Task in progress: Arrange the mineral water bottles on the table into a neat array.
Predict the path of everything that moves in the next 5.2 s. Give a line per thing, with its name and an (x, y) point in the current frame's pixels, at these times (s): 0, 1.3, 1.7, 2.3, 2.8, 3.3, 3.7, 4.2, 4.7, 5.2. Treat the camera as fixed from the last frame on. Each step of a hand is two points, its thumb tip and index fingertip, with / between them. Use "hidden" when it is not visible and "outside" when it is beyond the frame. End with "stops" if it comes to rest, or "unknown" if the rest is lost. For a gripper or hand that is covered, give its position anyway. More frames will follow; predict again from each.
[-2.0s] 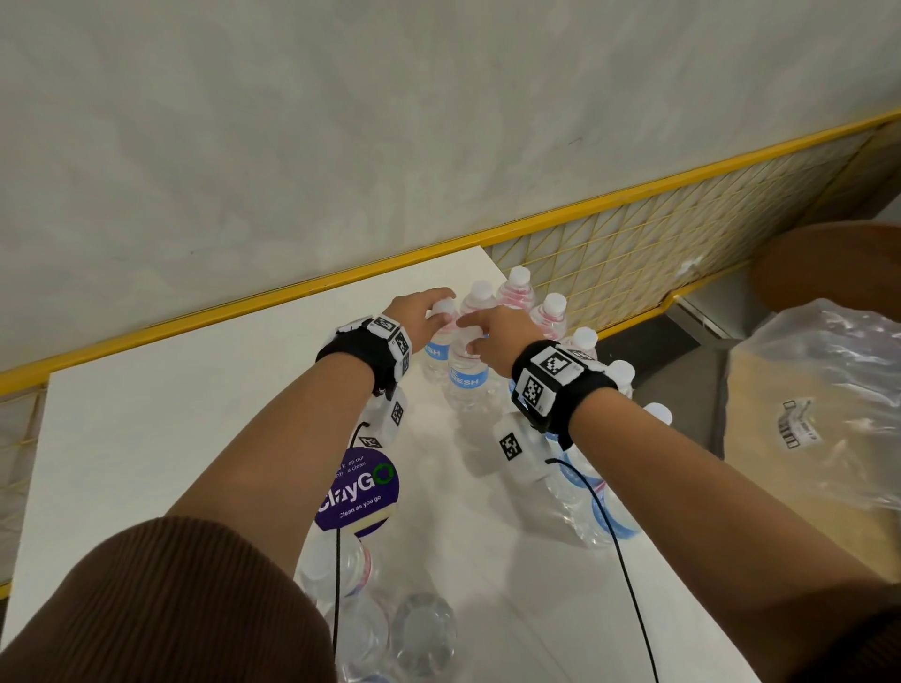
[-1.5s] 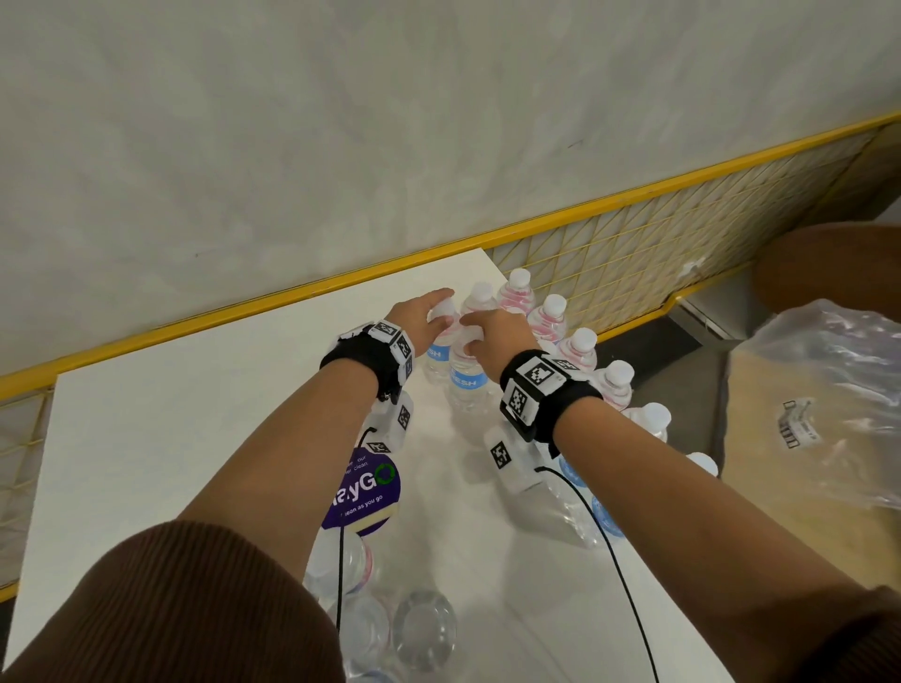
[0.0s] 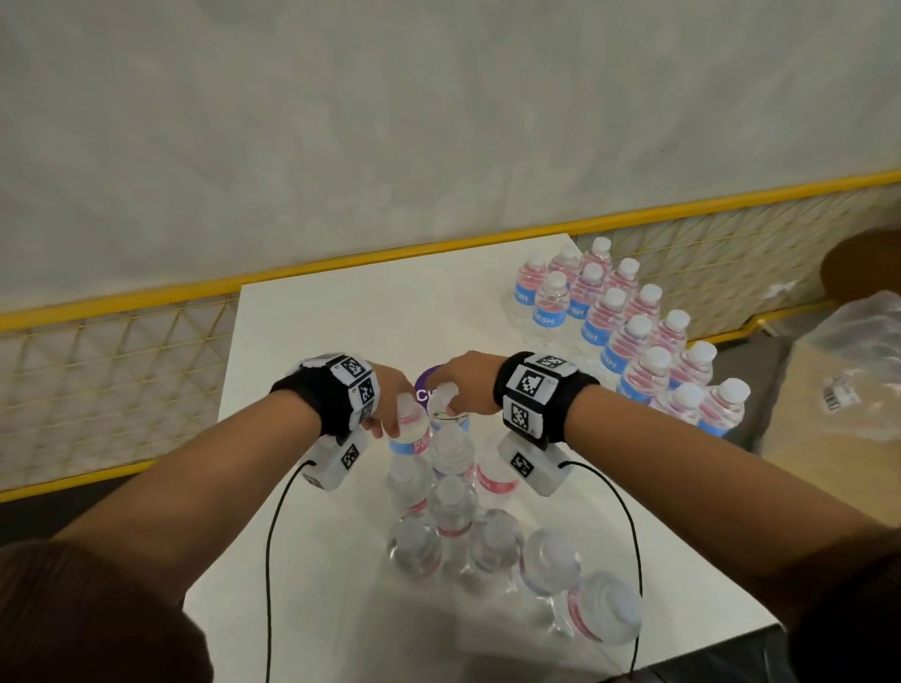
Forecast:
water bottle with blue and pink label: (410, 428) (554, 339) (560, 333) (577, 329) stops
water bottle with blue and pink label: (448, 410) (594, 352) (606, 368) (598, 357) (598, 351) (628, 350) stops
water bottle with blue and pink label: (494, 473) (494, 473) (494, 473) (494, 473) (494, 473) (494, 473) (523, 441) (551, 394) (574, 400) (587, 424)
water bottle with blue and pink label: (549, 563) (549, 563) (549, 563) (549, 563) (549, 563) (549, 563) (549, 563) (549, 563) (587, 480) (625, 458)
left hand: (392, 436)/(408, 405) (557, 330)/(559, 313) (561, 322)/(562, 312) (577, 315)/(581, 308) (576, 315)/(582, 304) (543, 376)/(550, 353) (517, 451)/(546, 427) (563, 420)/(571, 387) (588, 424)/(588, 393) (597, 404)/(614, 394)
right hand: (448, 406)/(429, 384) (598, 343)/(582, 339) (610, 363)/(592, 357) (603, 350)/(584, 341) (608, 343)/(603, 338) (529, 452)/(503, 415) (536, 429)/(518, 406) (544, 545)/(557, 504) (602, 469)/(591, 450) (639, 443)/(633, 418)

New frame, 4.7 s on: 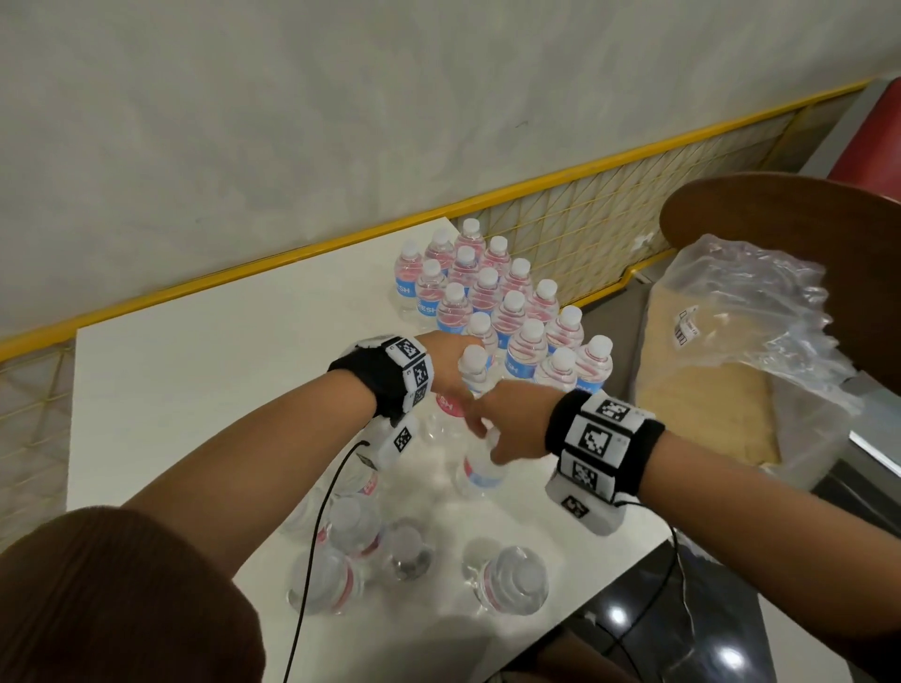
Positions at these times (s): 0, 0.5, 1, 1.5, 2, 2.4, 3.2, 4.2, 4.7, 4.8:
water bottle with blue and pink label: (462, 386) (479, 406) (484, 413) (489, 404) (491, 399) (492, 400) (501, 384) (498, 389) hidden hidden
water bottle with blue and pink label: (483, 462) (517, 430) (526, 431) (526, 425) (523, 419) (526, 422) (525, 417) (518, 422) stops
water bottle with blue and pink label: (405, 549) (405, 549) (405, 549) (405, 549) (405, 549) (405, 549) (405, 549) (422, 540) (408, 411) (397, 393)
water bottle with blue and pink label: (511, 580) (511, 580) (511, 580) (511, 580) (511, 580) (511, 580) (511, 580) (499, 564) (460, 423) (453, 404)
left hand: (474, 408)/(471, 377) (481, 386)/(497, 372) (500, 391)/(498, 374) (505, 381)/(514, 373) (506, 373)/(513, 362) (512, 373)/(506, 365) (504, 385)/(500, 350) (444, 512)/(455, 497) (418, 389)/(424, 378) (409, 369)/(414, 358)
right hand: (490, 451)/(478, 434) (523, 415)/(516, 392) (537, 423)/(529, 391) (539, 411)/(533, 390) (534, 406)/(533, 386) (530, 404)/(542, 388) (539, 428)/(550, 405) (500, 558)/(501, 523) (447, 400)/(462, 383) (437, 379)/(452, 363)

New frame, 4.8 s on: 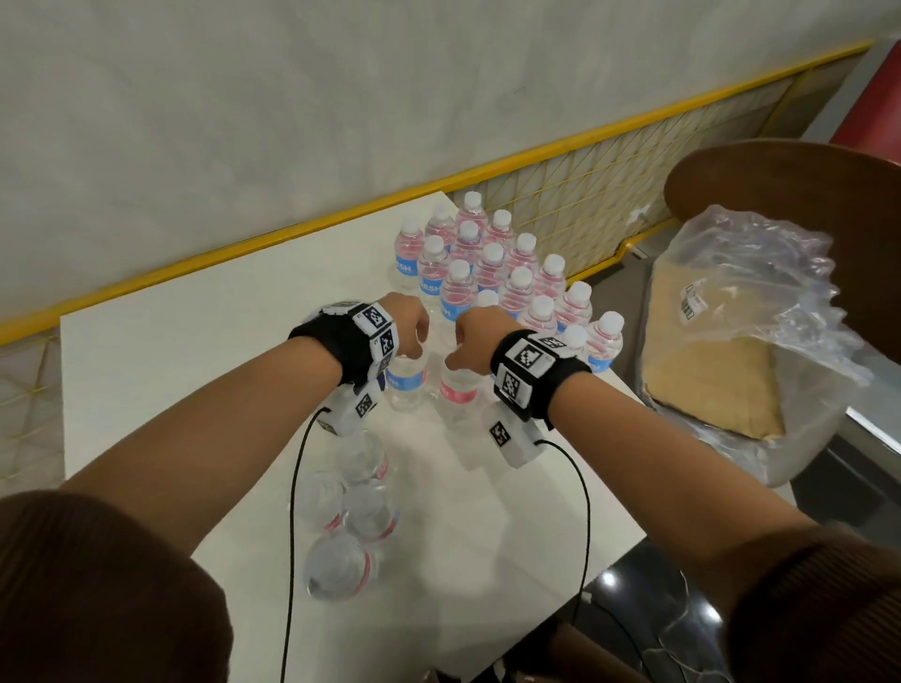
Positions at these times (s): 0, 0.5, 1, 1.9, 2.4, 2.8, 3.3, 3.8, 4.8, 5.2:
water bottle with blue and pink label: (405, 376) (380, 331) (377, 285) (375, 278) (378, 279) (377, 278) (379, 275) stops
water bottle with blue and pink label: (460, 386) (432, 335) (415, 304) (408, 296) (407, 292) stops
left hand: (418, 351)/(422, 340) (390, 321)/(384, 299) (386, 278)/(380, 249) (381, 251)/(380, 236) (380, 246)/(388, 241) (377, 248)/(386, 243) (379, 241)/(375, 247) stops
right hand: (448, 361)/(462, 345) (429, 325)/(430, 302) (411, 289)/(417, 266) (410, 282)/(403, 257) (407, 274)/(401, 264) (412, 272)/(408, 262) (406, 270)/(413, 259) (402, 270)/(415, 264) (405, 267)/(413, 256) (402, 269)/(411, 253)

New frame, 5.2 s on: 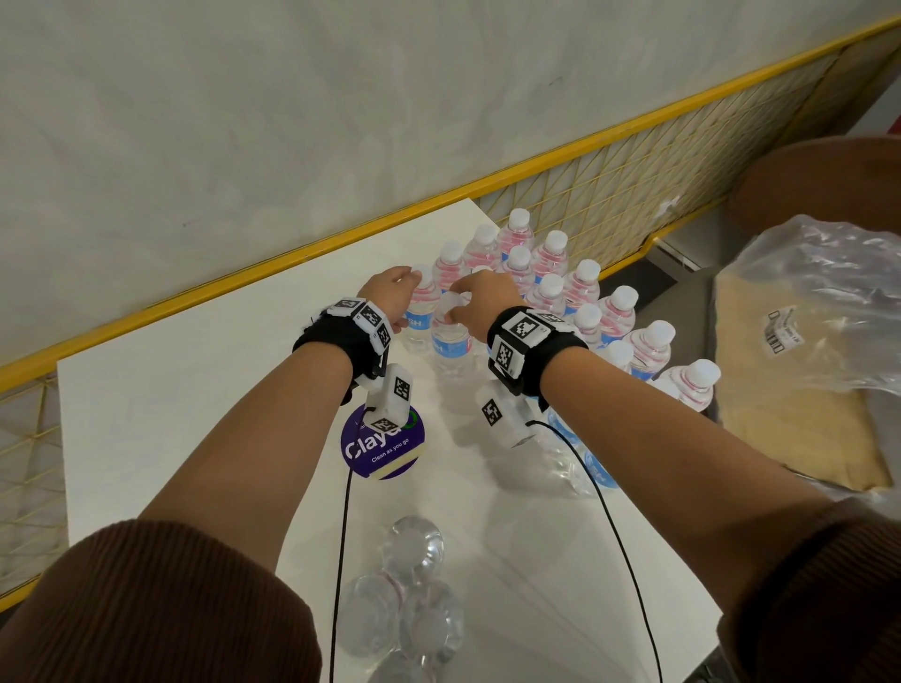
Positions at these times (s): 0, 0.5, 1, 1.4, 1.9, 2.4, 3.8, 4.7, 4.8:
water bottle with blue and pink label: (412, 549) (412, 549) (412, 549) (412, 549) (412, 549) (412, 539) (458, 376) stops
water bottle with blue and pink label: (431, 621) (431, 621) (431, 621) (431, 621) (431, 621) (426, 627) (505, 408) (507, 398) (507, 397)
left hand: (418, 270)/(412, 269) (422, 277)/(408, 264) (415, 275)/(405, 256) (423, 279)/(410, 261) (439, 431)/(437, 414) (422, 574)/(448, 529) (474, 369)/(465, 334) (476, 352)/(462, 323) (476, 342)/(461, 322)
right hand: (447, 311)/(454, 288) (448, 306)/(449, 290) (446, 305)/(446, 295) (441, 308)/(450, 283) (447, 545)/(450, 531) outside/(397, 644) (516, 404)/(504, 371) (510, 390)/(516, 359) (513, 389)/(517, 359)

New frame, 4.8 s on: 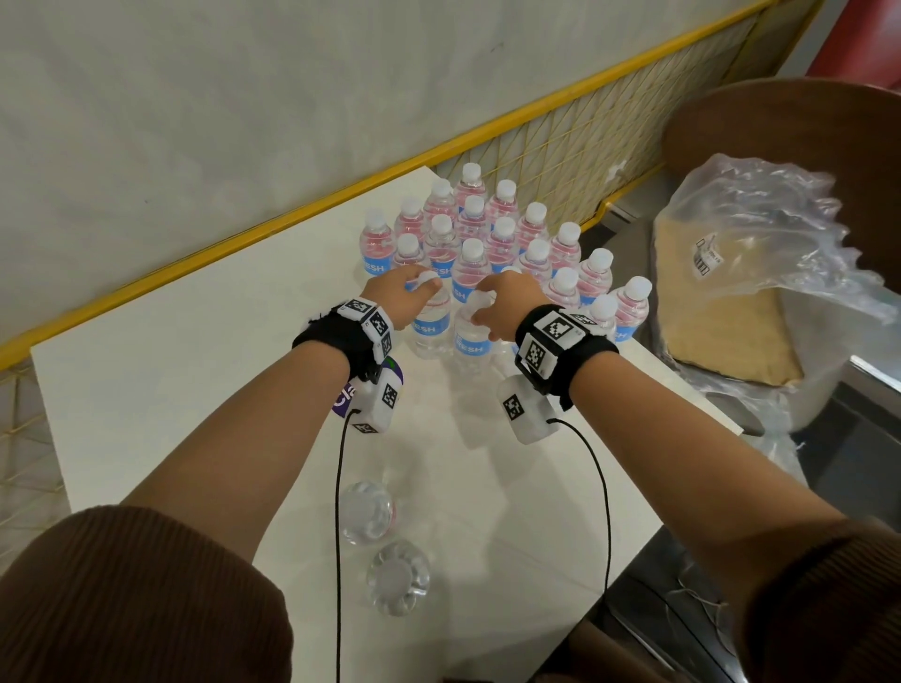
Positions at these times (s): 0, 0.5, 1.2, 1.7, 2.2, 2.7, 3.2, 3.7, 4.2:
water bottle with blue and pink label: (366, 513) (366, 513) (366, 513) (366, 513) (366, 513) (366, 513) (364, 522) (429, 454) (468, 408)
water bottle with blue and pink label: (398, 577) (398, 577) (398, 577) (398, 577) (398, 577) (398, 577) (395, 575) (482, 467) (516, 420)
left hand: (440, 279)/(425, 266) (438, 273)/(428, 272) (430, 278)/(426, 281) (400, 334)/(411, 300) (401, 334)/(413, 307) (402, 422)/(412, 417) (398, 467)/(399, 501) (436, 405)/(439, 434) (456, 425)/(458, 378)
right hand: (476, 315)/(478, 292) (466, 312)/(482, 298) (479, 312)/(485, 315) (469, 382)/(471, 366) (468, 373)/(468, 357) (428, 487)/(424, 495) (408, 519)/(391, 547) (493, 440)/(471, 456) (533, 455)/(519, 411)

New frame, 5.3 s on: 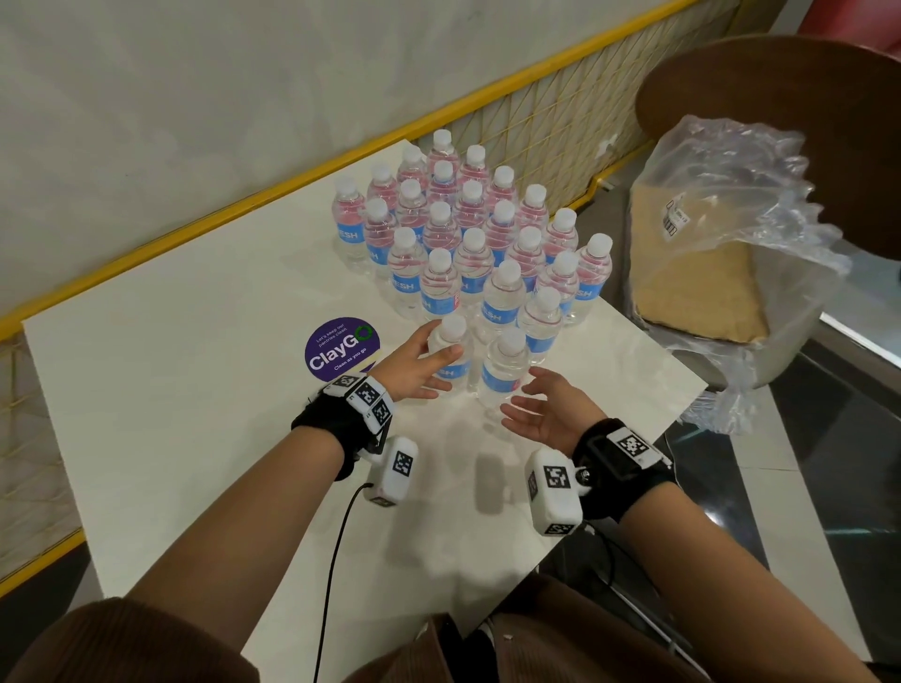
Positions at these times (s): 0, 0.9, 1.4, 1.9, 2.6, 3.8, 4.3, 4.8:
water bottle with blue and pink label: (450, 352) (455, 350) (462, 342) (466, 333) (468, 328) (463, 314) stops
left hand: (464, 343)/(448, 319) (465, 329)/(459, 303) (476, 323)/(472, 299) (485, 303)/(482, 288) (484, 302)/(479, 280) (453, 351)/(427, 304) (470, 367)/(460, 356) (468, 347)/(456, 348)
right hand: (521, 388)/(521, 375) (523, 325)/(529, 330) (500, 334)/(497, 314) (497, 334)/(499, 310) (503, 344)/(507, 318) (556, 321)/(523, 335) (633, 293)/(609, 318) (616, 275)/(586, 299)

